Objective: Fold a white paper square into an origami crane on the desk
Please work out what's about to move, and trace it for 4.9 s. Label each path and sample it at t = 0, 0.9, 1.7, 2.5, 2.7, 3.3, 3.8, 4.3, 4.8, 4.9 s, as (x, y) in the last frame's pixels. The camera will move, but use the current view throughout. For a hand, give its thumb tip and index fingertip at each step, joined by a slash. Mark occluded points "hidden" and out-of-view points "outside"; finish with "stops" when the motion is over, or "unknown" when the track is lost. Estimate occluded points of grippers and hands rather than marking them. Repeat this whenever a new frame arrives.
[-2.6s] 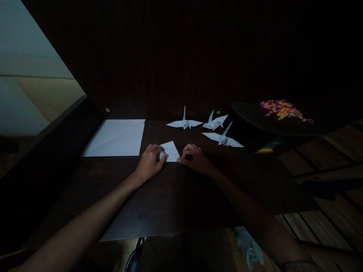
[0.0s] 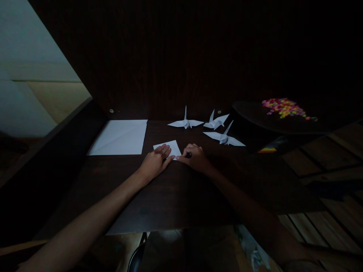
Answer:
left hand: (173, 158)/(172, 151) (171, 156)/(172, 151) (161, 155)/(170, 151) (166, 155)/(171, 152) (163, 155)/(170, 152) (161, 159)/(170, 157) (160, 152)/(166, 142) (162, 154)/(166, 145) (156, 159)/(166, 153) (156, 159)/(166, 153)
right hand: (177, 158)/(183, 160) (184, 158)/(181, 158) (180, 158)/(184, 159) (172, 158)/(182, 159) (175, 158)/(184, 159) (179, 160)/(170, 160) (178, 166)/(168, 160) (175, 165)/(168, 160) (178, 165)/(173, 163) (178, 165)/(174, 163)

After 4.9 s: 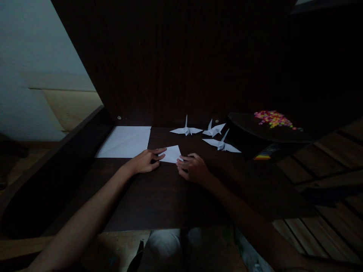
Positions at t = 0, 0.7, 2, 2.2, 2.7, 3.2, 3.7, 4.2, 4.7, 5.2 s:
folded white origami paper: (171, 154) (171, 154) (173, 163) (174, 164) (175, 165) (180, 168) (179, 168) (179, 167) (177, 161) (177, 161)
left hand: (159, 163)/(168, 158) (165, 161)/(167, 158) (169, 163)/(168, 160) (169, 170)/(170, 158) (171, 178)/(174, 158) (180, 183)/(182, 161) (179, 184)/(181, 161) (182, 174)/(179, 171) (180, 169)/(178, 164) (179, 170)/(178, 162)
right hand: (179, 169)/(175, 168) (179, 169)/(174, 163) (187, 164)/(178, 163) (188, 165)/(179, 163) (184, 162)/(182, 165) (182, 161)/(183, 163) (182, 160)/(182, 163) (181, 160)/(181, 162) (182, 159)/(180, 155) (181, 160)/(181, 160)

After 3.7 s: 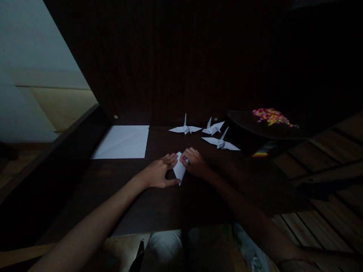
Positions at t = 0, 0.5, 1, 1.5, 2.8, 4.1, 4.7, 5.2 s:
folded white origami paper: (179, 168) (179, 167) (176, 161) stops
left hand: (179, 184)/(180, 160) (183, 174)/(179, 170) (180, 169)/(178, 163) (179, 169)/(178, 161) (177, 169)/(179, 161) (178, 171)/(179, 165) (179, 171)/(178, 166) (179, 175)/(180, 165)
right hand: (181, 159)/(182, 162) (180, 159)/(180, 161) (182, 158)/(180, 154) (181, 159)/(181, 159) (179, 166)/(178, 161) (182, 159)/(182, 160) stops

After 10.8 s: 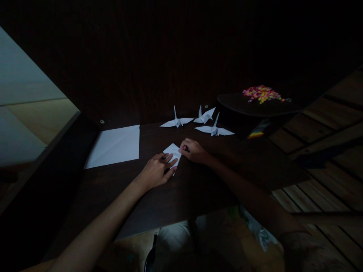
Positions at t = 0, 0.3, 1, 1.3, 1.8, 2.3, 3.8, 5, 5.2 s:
left hand: (175, 170)/(177, 162) (173, 169)/(175, 152) (174, 163)/(171, 165) (174, 163)/(171, 166) (174, 163)/(171, 166) (173, 163)/(170, 167) (171, 167)/(174, 163) (168, 171)/(173, 163) (167, 171)/(173, 164)
right hand: (180, 151)/(181, 152) (177, 155)/(180, 153) (177, 161)/(181, 157) (176, 161)/(181, 158) (175, 159)/(181, 156) (176, 160)/(181, 157) (177, 161)/(179, 155) (178, 158)/(180, 156) (182, 156)/(181, 155)

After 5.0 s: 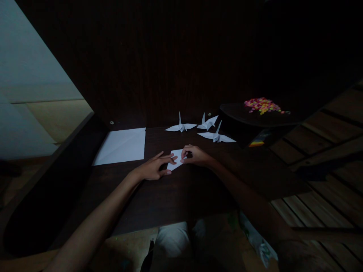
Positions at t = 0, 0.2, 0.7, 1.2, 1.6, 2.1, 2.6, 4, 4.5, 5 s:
left hand: (170, 173)/(176, 166) (170, 173)/(176, 166) (172, 171)/(176, 167) (178, 171)/(184, 163) (180, 172)/(180, 166) (179, 173)/(177, 158) (180, 173)/(182, 162) stops
right hand: (181, 162)/(182, 159) (184, 159)/(184, 158) (188, 157)/(184, 156) (183, 157)/(183, 157) stops

